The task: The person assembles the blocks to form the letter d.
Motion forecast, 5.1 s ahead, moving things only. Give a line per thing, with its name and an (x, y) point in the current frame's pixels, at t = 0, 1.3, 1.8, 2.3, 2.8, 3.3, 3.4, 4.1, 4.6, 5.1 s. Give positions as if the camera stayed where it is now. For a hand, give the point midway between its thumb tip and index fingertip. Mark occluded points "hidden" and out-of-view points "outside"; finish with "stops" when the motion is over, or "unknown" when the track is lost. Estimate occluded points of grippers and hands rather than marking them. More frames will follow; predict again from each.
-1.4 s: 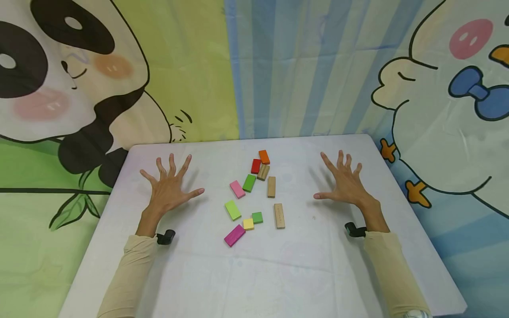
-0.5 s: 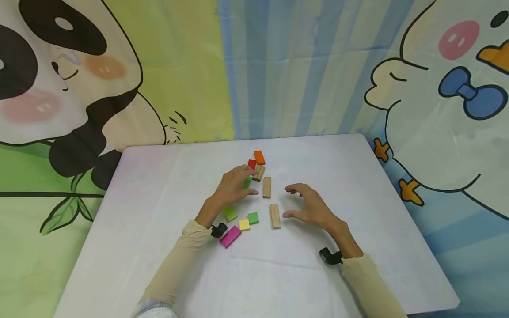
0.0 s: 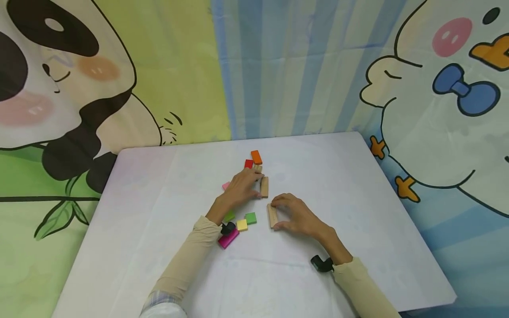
plain wooden block: (272, 216) (294, 212) (295, 210) stops
plain wooden block: (265, 186) (290, 183) stops
striped wooden block: (258, 169) (258, 169) (258, 169) (258, 169) (258, 169) (258, 172) (258, 172) (257, 173) (273, 173) (283, 165)
left hand: (261, 187) (288, 182) (289, 182) (290, 184) (290, 182) (266, 167) (260, 168) (257, 172) (271, 175) (281, 164)
right hand: (270, 218) (293, 214) (294, 212) (294, 210) (294, 206) (289, 199) stops

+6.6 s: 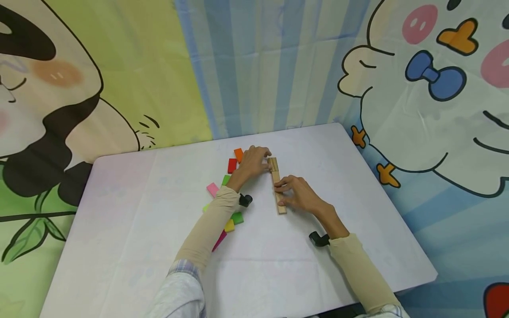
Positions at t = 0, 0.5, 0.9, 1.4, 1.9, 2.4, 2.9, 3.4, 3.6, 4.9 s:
orange block: (239, 155) (241, 156) (249, 153) (264, 149) (272, 149) stops
red block: (232, 165) (232, 165) (232, 165) (232, 165) (232, 165) (232, 165) (232, 165) (232, 165) (234, 165) (244, 166)
left hand: (268, 160) (239, 155) (247, 152) (261, 148) (269, 147) (268, 149) (268, 149) (268, 148) (258, 148) (238, 167)

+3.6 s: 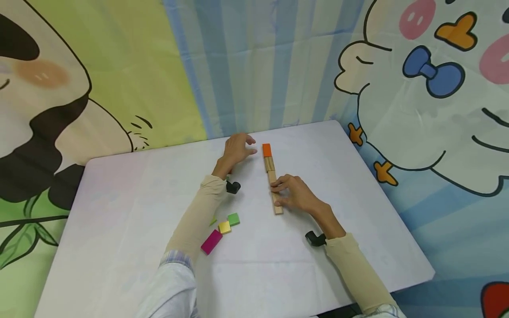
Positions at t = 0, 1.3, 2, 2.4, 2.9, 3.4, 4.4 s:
red block: (229, 166) (238, 167) (251, 170) (255, 170) stops
left hand: (253, 147) (233, 167) (245, 170) (249, 169) (250, 169) (248, 167) (221, 185)

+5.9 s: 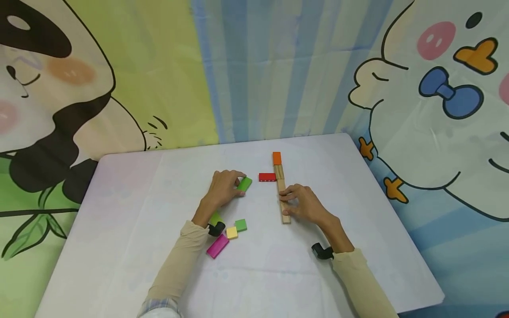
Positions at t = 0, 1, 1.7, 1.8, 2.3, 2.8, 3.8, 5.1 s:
light pink block: hidden hidden hidden hidden (221, 197) (223, 197) (244, 203) (247, 203)
left hand: (244, 186) (250, 185) (249, 184) (246, 183) (216, 197) (218, 199) (241, 203) (243, 203)

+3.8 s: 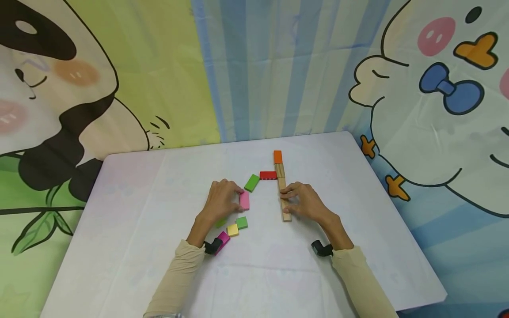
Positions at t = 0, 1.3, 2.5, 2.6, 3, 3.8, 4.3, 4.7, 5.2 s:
left hand: (242, 201) (244, 201) (248, 203) (248, 203) (248, 202) (246, 201) (242, 187) (229, 198) (230, 219)

